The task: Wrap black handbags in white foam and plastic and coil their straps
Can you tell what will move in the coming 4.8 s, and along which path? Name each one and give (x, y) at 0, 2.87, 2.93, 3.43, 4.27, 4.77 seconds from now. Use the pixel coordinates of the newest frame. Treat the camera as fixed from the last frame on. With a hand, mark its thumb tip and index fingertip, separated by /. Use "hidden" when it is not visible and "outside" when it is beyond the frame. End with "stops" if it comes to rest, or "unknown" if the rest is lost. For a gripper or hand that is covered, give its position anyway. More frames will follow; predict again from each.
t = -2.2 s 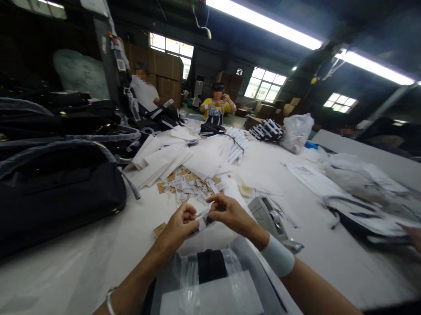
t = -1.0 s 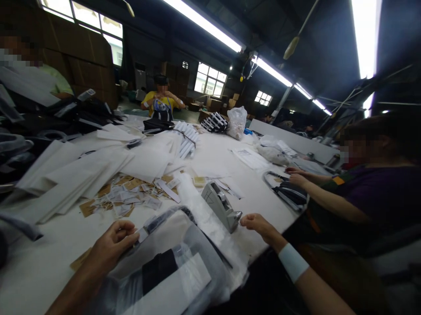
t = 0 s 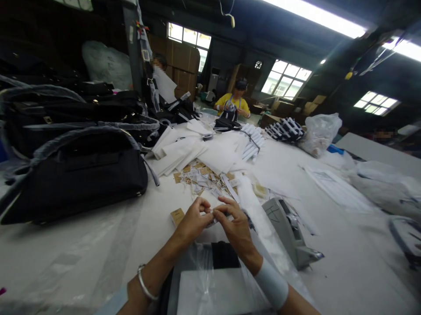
black handbag wrapped in taped foam: (210, 280) (228, 258) (228, 258) (228, 258) (228, 258) (226, 273)
coiled strap in plastic: hidden (213, 222) (214, 221) (210, 221) (212, 216) (217, 214)
left hand: (216, 213)/(209, 208) (228, 194)/(232, 181) (222, 197)/(222, 186) (218, 205)/(217, 206) (207, 207)/(207, 198) (181, 244)/(170, 256)
right hand: (216, 211)/(214, 212) (208, 217)/(208, 206) (209, 218)/(207, 203) (207, 223)/(207, 195) (213, 209)/(211, 201) unknown

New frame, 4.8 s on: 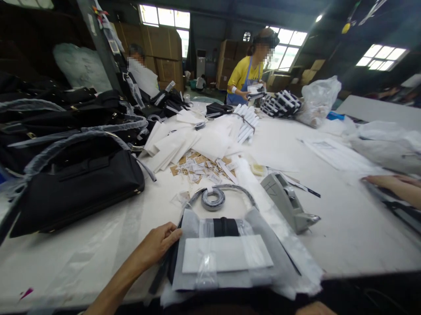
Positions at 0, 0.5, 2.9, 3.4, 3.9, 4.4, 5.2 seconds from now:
black handbag wrapped in taped foam: (224, 248) (223, 246) hidden hidden (307, 183) stops
black handbag with gold clasp: (79, 186) (79, 186) (79, 186) (85, 189) (96, 188) (181, 188) (205, 237)
left hand: (181, 230)/(173, 241) (188, 239)/(185, 226) (138, 198)/(139, 193) (31, 188)/(37, 199) (68, 185)/(65, 176) (210, 246)/(214, 222) (199, 289)/(200, 239)

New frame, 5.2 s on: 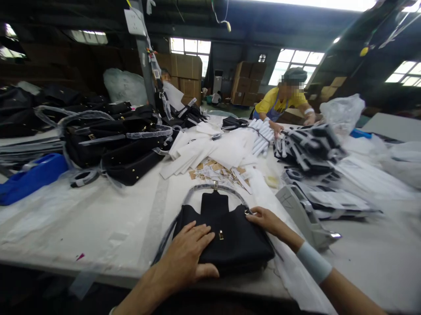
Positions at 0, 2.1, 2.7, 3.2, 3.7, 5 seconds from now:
black handbag with gold clasp: (222, 234) (214, 204) (214, 204) (215, 226) (219, 229) (219, 229)
thin white foam sheet: hidden (230, 152) (229, 147) (212, 194) (211, 221) (218, 221)
right hand: (247, 214)/(249, 212) (219, 164)/(219, 157) (221, 157)/(222, 156) (250, 212)/(242, 218) (222, 245)/(216, 226) (212, 272)/(219, 229)

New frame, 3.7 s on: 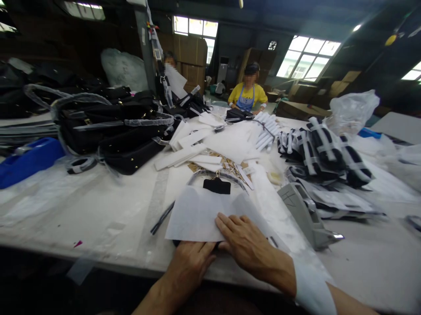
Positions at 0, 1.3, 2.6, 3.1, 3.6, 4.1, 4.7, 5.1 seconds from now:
thin white foam sheet: (210, 215) (219, 214) (220, 213) (217, 214) (215, 217) (218, 217) (219, 213) (220, 214)
left hand: (211, 252)/(219, 235) (214, 244)/(219, 238) (216, 250)/(223, 234) (217, 247)/(219, 239) (221, 260)/(220, 230) (217, 268)/(221, 235) (190, 240)/(209, 224) (213, 215)/(216, 207)
right hand: (221, 240)/(215, 220) (210, 266)/(218, 223) (216, 248)/(216, 232) (214, 251)/(216, 231) (223, 219)/(222, 220) (214, 229)/(209, 213) (212, 232)/(209, 210) (214, 233)/(211, 208)

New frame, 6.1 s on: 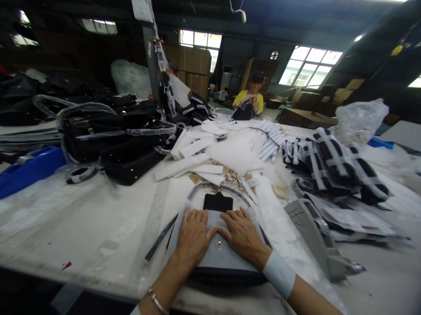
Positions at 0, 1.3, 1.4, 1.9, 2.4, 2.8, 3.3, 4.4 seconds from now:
left hand: (216, 227)/(208, 212) (216, 218)/(209, 215) (215, 218)/(209, 214) (193, 218)/(201, 207) (225, 274)/(226, 253) (222, 293)/(227, 263) (223, 271)/(227, 260) (221, 269)/(227, 260)
right hand: (217, 228)/(220, 217) (223, 213)/(223, 199) (220, 218)/(217, 209) (222, 244)/(212, 241) (221, 250)/(214, 247) (217, 254)/(218, 254) (221, 243)/(222, 246) (222, 252)/(219, 249)

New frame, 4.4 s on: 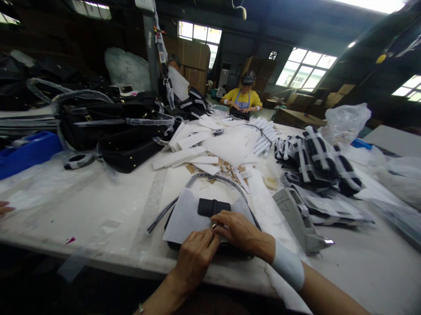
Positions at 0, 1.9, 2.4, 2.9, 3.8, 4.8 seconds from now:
black handbag with gold clasp: (212, 226) (207, 213) stops
folded white foam strip: (206, 169) (206, 169) (204, 165) (222, 161) (204, 221) (205, 219)
right hand: (216, 229)/(213, 227) (202, 167)/(200, 167) (204, 166)/(203, 158) (230, 158)/(225, 155) (226, 231)/(213, 229) (224, 231)/(207, 215)

